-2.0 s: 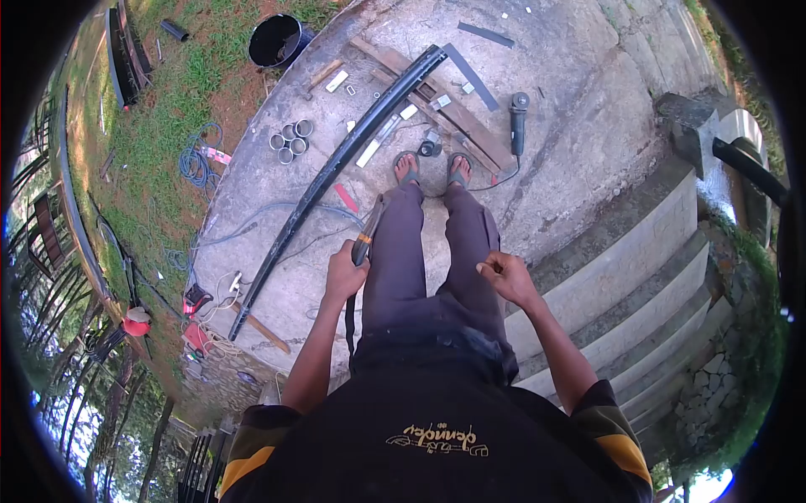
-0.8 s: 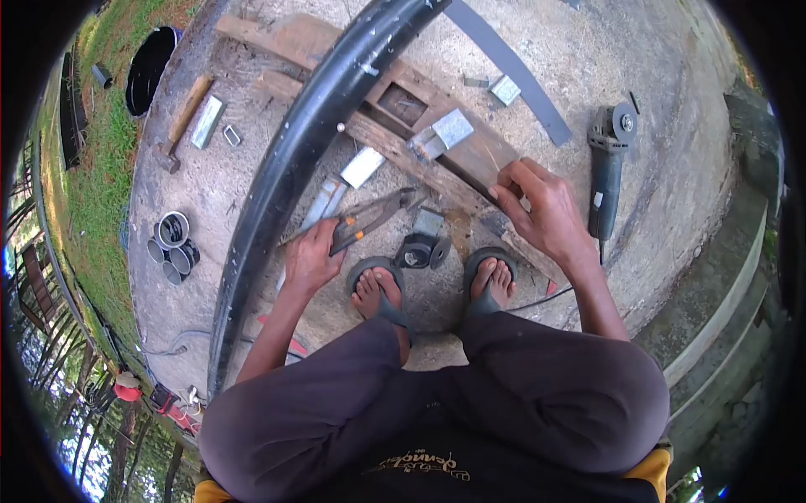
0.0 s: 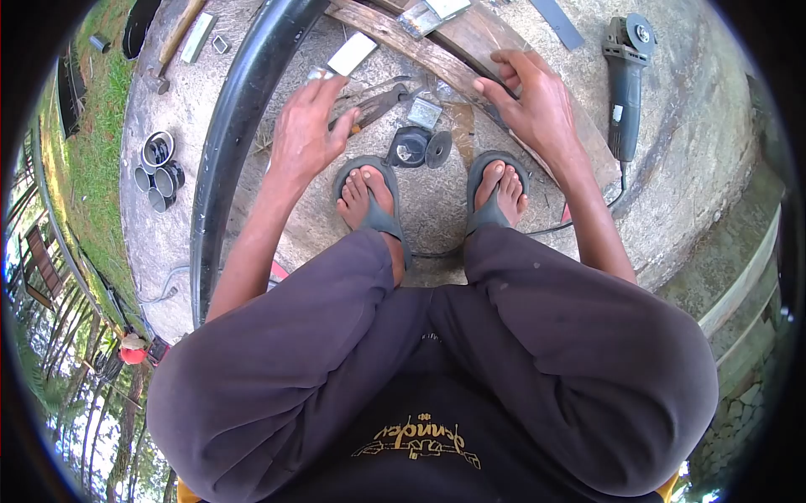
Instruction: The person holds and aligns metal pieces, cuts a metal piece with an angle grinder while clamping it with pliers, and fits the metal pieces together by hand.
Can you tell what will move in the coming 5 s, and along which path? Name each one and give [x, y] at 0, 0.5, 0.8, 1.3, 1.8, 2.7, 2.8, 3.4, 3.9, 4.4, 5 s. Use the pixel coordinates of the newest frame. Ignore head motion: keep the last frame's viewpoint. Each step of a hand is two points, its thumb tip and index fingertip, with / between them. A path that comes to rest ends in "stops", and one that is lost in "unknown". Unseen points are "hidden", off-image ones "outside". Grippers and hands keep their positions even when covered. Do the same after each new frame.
short galvanized rectangular tube piece: [447, 5] [447, 5] [446, 2] [452, 19] [438, 22] [437, 31] [437, 30] [436, 31] [441, 30] [437, 30] [455, 23]
longer galvanized metal piece with rough end: [422, 18] [422, 18] [430, 21] [451, 43] [455, 47] [470, 38] [472, 38] [469, 40] [474, 38] [468, 39] [483, 28]
left hand: [351, 109]/[343, 78] [430, 19]/outside [433, 32]/outside [428, 11]/outside [447, 24]/outside [435, 36]/[419, 11] [437, 40]/[422, 11] [436, 52]/[423, 7] [431, 53]/[414, 4] [432, 66]/[413, 13] [451, 62]/[432, 16]
right hand: [478, 83]/[498, 59] [447, 40]/[479, 3] [436, 39]/outside [472, 58]/[491, 9] [450, 71]/[477, 36] [468, 62]/[485, 16] [468, 61]/[485, 14] [473, 67]/[492, 22] [475, 67]/[491, 21] [451, 62]/[463, 13] [468, 42]/[473, 5]

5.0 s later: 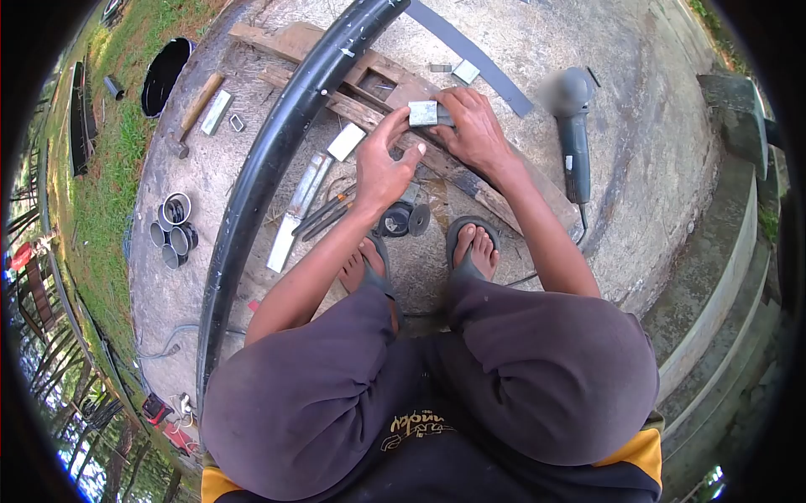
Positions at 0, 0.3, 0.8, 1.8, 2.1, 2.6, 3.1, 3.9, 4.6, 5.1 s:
left hand: [421, 147]/[406, 109] [413, 140]/[397, 99] [417, 127]/[423, 96] [435, 139]/[437, 109] [419, 124]/[435, 114] [385, 98]/[418, 99] [417, 126]/[417, 104] [413, 138]/[406, 120] [420, 141]/[422, 126] [420, 124]/[404, 100]
right hand: [435, 128]/[437, 96] [445, 129]/[447, 95] [448, 127]/[448, 98] [432, 130]/[439, 94] [435, 128]/[438, 95] [433, 122]/[440, 96] [423, 145]/[419, 111] [429, 126]/[421, 96] [427, 128]/[422, 98] [442, 132]/[439, 91]

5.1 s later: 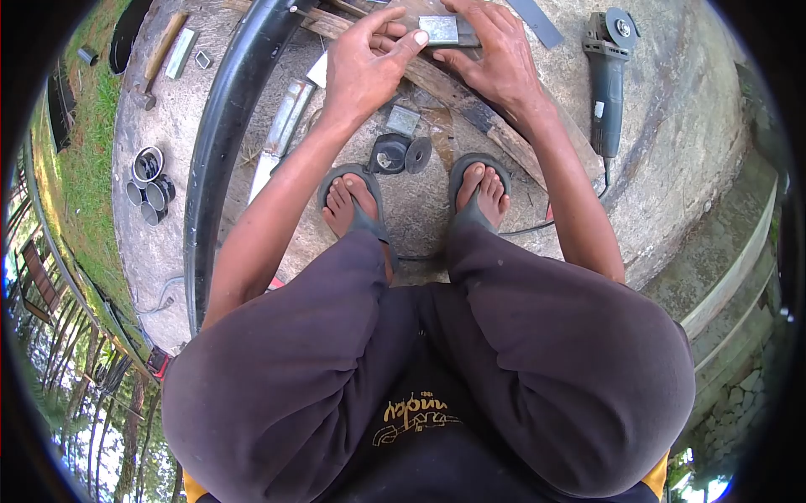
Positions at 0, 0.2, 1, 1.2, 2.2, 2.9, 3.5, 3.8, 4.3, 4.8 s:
small dark cutting disc: [418, 155] [418, 155] [418, 155] [418, 155] [418, 155] [456, 122] [494, 91] [509, 50] [530, 43] [493, 39]
left hand: [423, 42]/[402, 14] [428, 39]/[411, 13] [428, 41]/[417, 9] [429, 41]/outside [433, 38]/[432, 15] [431, 43]/[429, 12] [441, 49]/[450, 14] [442, 46]/[452, 13] [449, 53]/[451, 19] [447, 53]/[451, 20]
right hand: [451, 54]/[450, 3] [452, 52]/[450, 8] [448, 47]/[450, 16] [447, 51]/[451, 17] [452, 91]/[461, 63] [424, 171]/[432, 156] [489, 105]/[503, 109] [501, 60]/[514, 64] [523, 53]/[535, 61] [488, 50]/[504, 54]

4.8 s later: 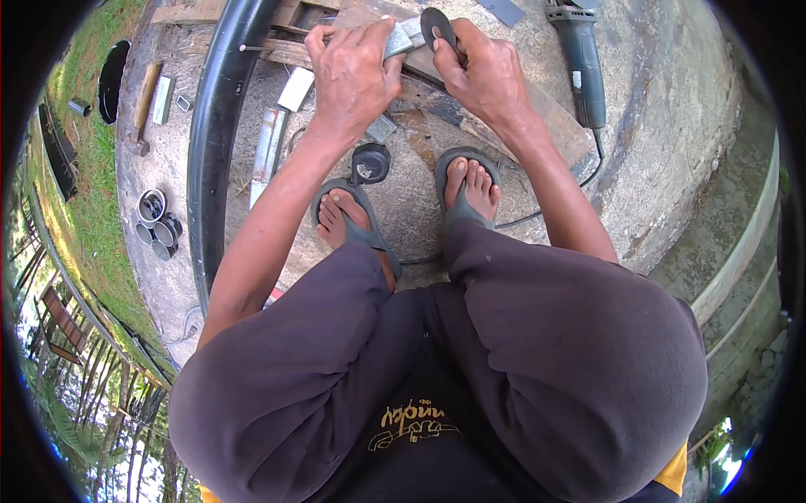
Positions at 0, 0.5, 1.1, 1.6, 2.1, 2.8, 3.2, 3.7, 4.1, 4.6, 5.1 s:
orange and black handled pliers: [313, 152] [313, 152] [313, 152] [313, 152] [313, 152] [313, 152] [313, 152] [314, 149] [321, 143] [331, 123] [344, 114]
short galvanized rectangular tube piece: [397, 41] [395, 42] [399, 40] [399, 39] [398, 38] [289, 116] [293, 124] [290, 135] stops
longer galvanized metal piece with rough end: [414, 31] [414, 33] [414, 34] [416, 33] [418, 34] [407, 37] [407, 37] [408, 35] [409, 40] [402, 46] [398, 50]
small dark cutting disc: [438, 30] [407, 12] [425, 21] [442, 56] [444, 88] [526, 63] [504, 45] stops
left hand: [398, 55]/[392, 21] [397, 55]/[395, 24] [395, 58]/[394, 25] [394, 51]/[392, 18] [395, 56]/[392, 26] [293, 125]/[277, 98] [320, 150]/[301, 127] [322, 158]/[313, 145] [328, 141]/[326, 141] [345, 128]/[334, 128] [350, 130]/[341, 124]
right hand: [435, 42]/[453, 42] [412, 16]/[426, 15] [423, 32]/[437, 36] [440, 59]/[453, 60] [445, 92]/[456, 89] [522, 66]/[525, 83] [525, 43]/[543, 27] [442, 43]/[426, 7] [442, 45]/[423, 12] [440, 45]/[411, 11] [430, 49]/[405, 14]

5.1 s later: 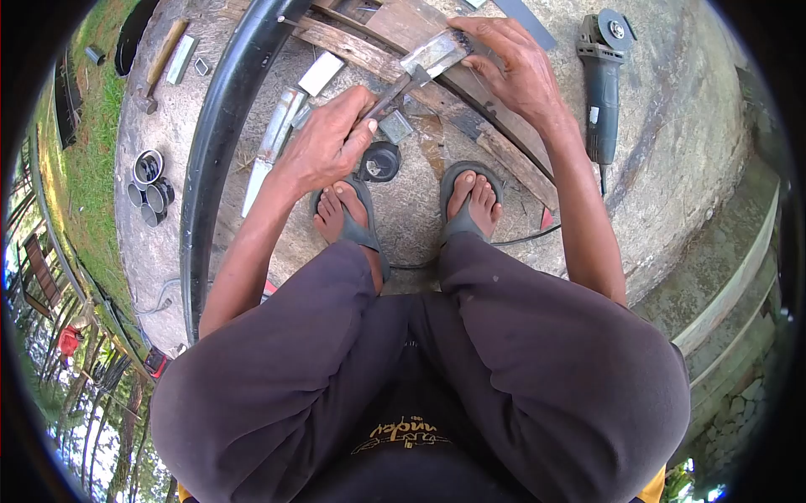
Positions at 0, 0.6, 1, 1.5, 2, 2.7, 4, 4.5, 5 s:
orange and black handled pliers: [379, 106] [314, 104] [254, 154] [363, 117] [361, 114] [323, 146] [350, 124] [348, 111] [353, 108]
longer galvanized metal piece with rough end: [436, 55] [352, 24] [269, 76] [411, 59] [402, 58] [384, 55] [396, 58] [393, 48] [394, 48]
corded angle grinder: [601, 87] [601, 87] [601, 87] [597, 87] [605, 84] [485, 90] [541, 99] [531, 90] [525, 88]
left hand: [372, 124]/[364, 116] [321, 113]/[322, 107] [260, 164]/[264, 157] [368, 126]/[363, 121] [363, 120]/[349, 97] [487, 241]/[513, 201] [375, 152]/[359, 136] [372, 123]/[362, 128] [373, 125]/[366, 126]
right hand: [466, 60]/[451, 21] [414, 120]/[405, 98] [350, 124]/[340, 105] [598, 75]/[630, 77] [590, 89]/[617, 81] [541, 77]/[457, 57] [528, 120]/[537, 56] [518, 110]/[533, 46] [516, 106]/[525, 48]

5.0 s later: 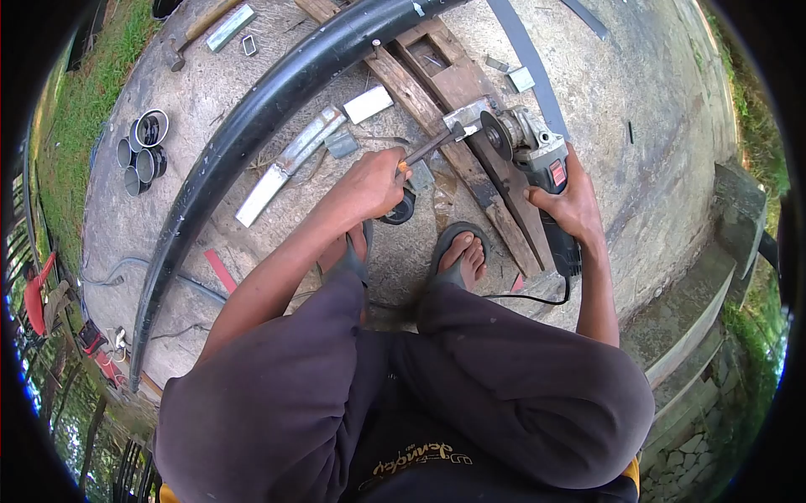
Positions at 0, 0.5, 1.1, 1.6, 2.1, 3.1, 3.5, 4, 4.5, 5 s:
corded angle grinder: [548, 181] [547, 180] [547, 178] [545, 175] [546, 179] [544, 171] [543, 169] [541, 164] [540, 164] [545, 175]
left hand: [408, 172]/[397, 170] [407, 171]/[398, 169] [404, 174]/[397, 171] [406, 175]/[397, 171] [400, 180]/[398, 175] [398, 184]/[396, 177] stops

